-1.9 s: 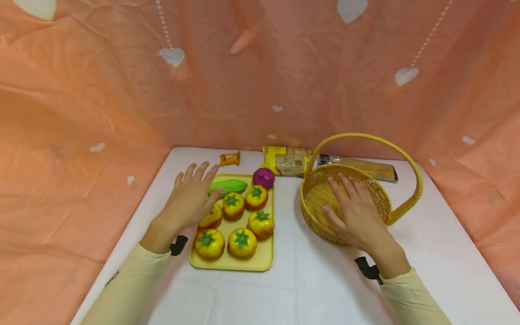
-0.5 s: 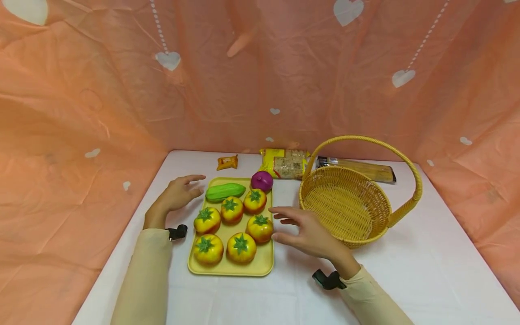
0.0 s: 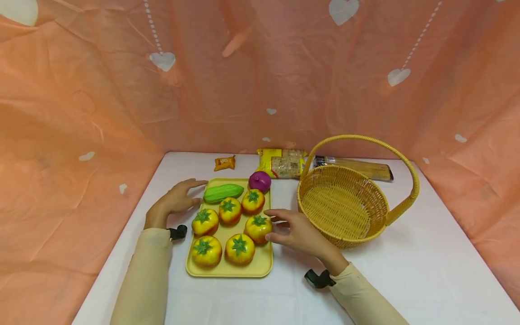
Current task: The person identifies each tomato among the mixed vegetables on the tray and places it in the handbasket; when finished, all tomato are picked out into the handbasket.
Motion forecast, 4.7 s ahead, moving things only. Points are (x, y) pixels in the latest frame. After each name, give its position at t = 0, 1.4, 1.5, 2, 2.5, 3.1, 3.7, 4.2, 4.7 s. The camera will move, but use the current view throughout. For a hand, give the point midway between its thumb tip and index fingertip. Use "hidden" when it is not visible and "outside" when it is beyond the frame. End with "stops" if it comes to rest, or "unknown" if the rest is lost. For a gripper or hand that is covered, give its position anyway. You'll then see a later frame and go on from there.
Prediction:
yellow-red tomato: (258, 228) (256, 232) (257, 230) (297, 188) (321, 173) (317, 206) (318, 214) (318, 209) (314, 208)
right hand: (261, 226) (254, 232) (256, 231) (296, 190) (319, 174) (314, 206) (313, 214) (314, 205) (293, 227)

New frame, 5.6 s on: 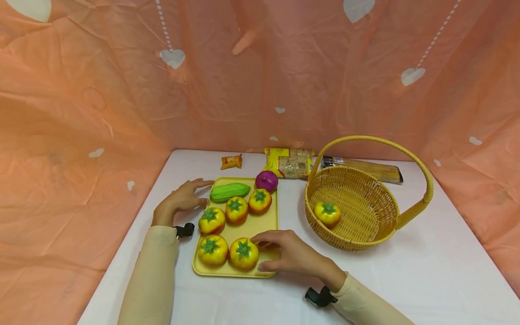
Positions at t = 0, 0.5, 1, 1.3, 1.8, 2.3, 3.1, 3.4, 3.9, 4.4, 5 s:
yellow-red tomato: (244, 254) (240, 258) (248, 259) (281, 250) (346, 222) (338, 222) (335, 219) stops
right hand: (250, 257) (239, 257) (246, 257) (281, 249) (346, 224) (337, 222) (329, 210) (314, 211) (265, 194) (254, 192) (258, 197)

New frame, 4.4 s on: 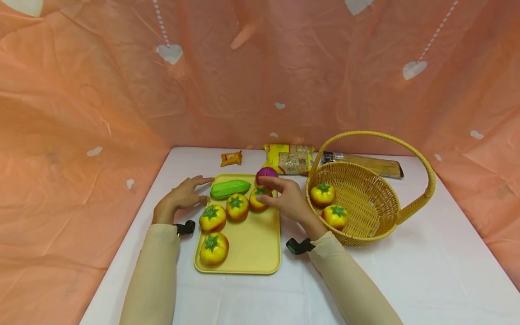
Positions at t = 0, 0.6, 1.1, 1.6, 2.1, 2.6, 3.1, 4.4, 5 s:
yellow-red tomato: (259, 199) (264, 201) (262, 203) (260, 201) (272, 207) (348, 220) (350, 220) (331, 217) (331, 217)
right hand: (254, 189) (259, 194) (257, 200) (255, 199) (268, 206) (344, 218) (345, 218) (310, 206) (252, 207)

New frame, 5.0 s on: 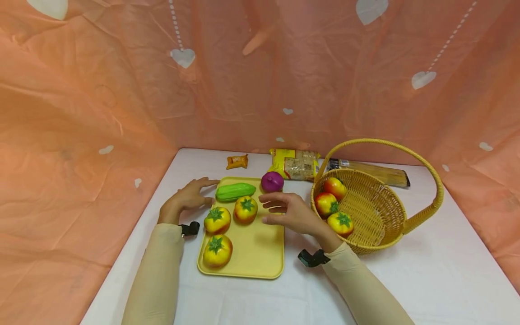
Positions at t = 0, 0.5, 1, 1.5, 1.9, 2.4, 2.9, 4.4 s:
yellow-red tomato: (245, 209) (243, 209) (242, 209) (264, 213) (321, 224) (366, 227) (353, 228) (352, 228)
right hand: (257, 210) (241, 206) (238, 208) (261, 212) (318, 224) (363, 224) (349, 225) (284, 219)

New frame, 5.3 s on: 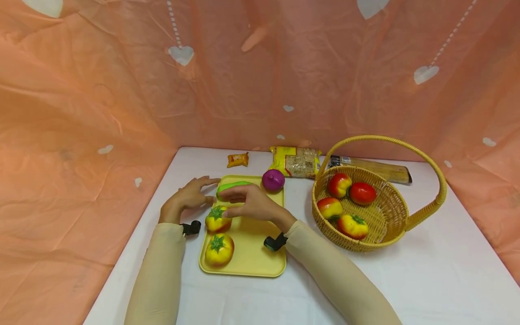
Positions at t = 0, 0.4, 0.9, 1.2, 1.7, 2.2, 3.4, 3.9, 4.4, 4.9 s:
yellow-red tomato: (218, 219) (218, 218) (231, 213) (252, 219) (321, 220) (346, 218) (332, 212) stops
right hand: (218, 205) (217, 215) (231, 210) (252, 216) (321, 219) (346, 217) (329, 211) (328, 207) (299, 217) (251, 233)

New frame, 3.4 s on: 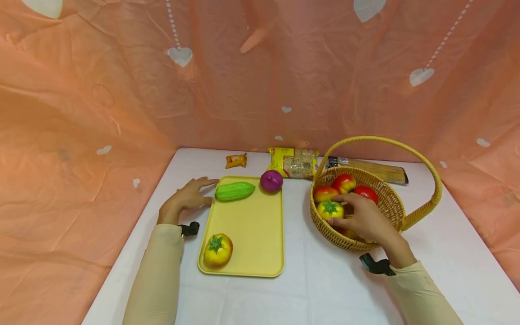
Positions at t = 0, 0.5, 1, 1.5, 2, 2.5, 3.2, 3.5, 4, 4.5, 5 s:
yellow-red tomato: (218, 250) (218, 250) (218, 250) (218, 250) (216, 253) (215, 247) (212, 250) (235, 244) (303, 232) (349, 220) (343, 219)
right hand: (327, 211) (326, 207) (297, 217) (250, 234) (215, 243) (215, 242) (211, 249) (234, 242) (304, 230) (350, 219) (343, 217)

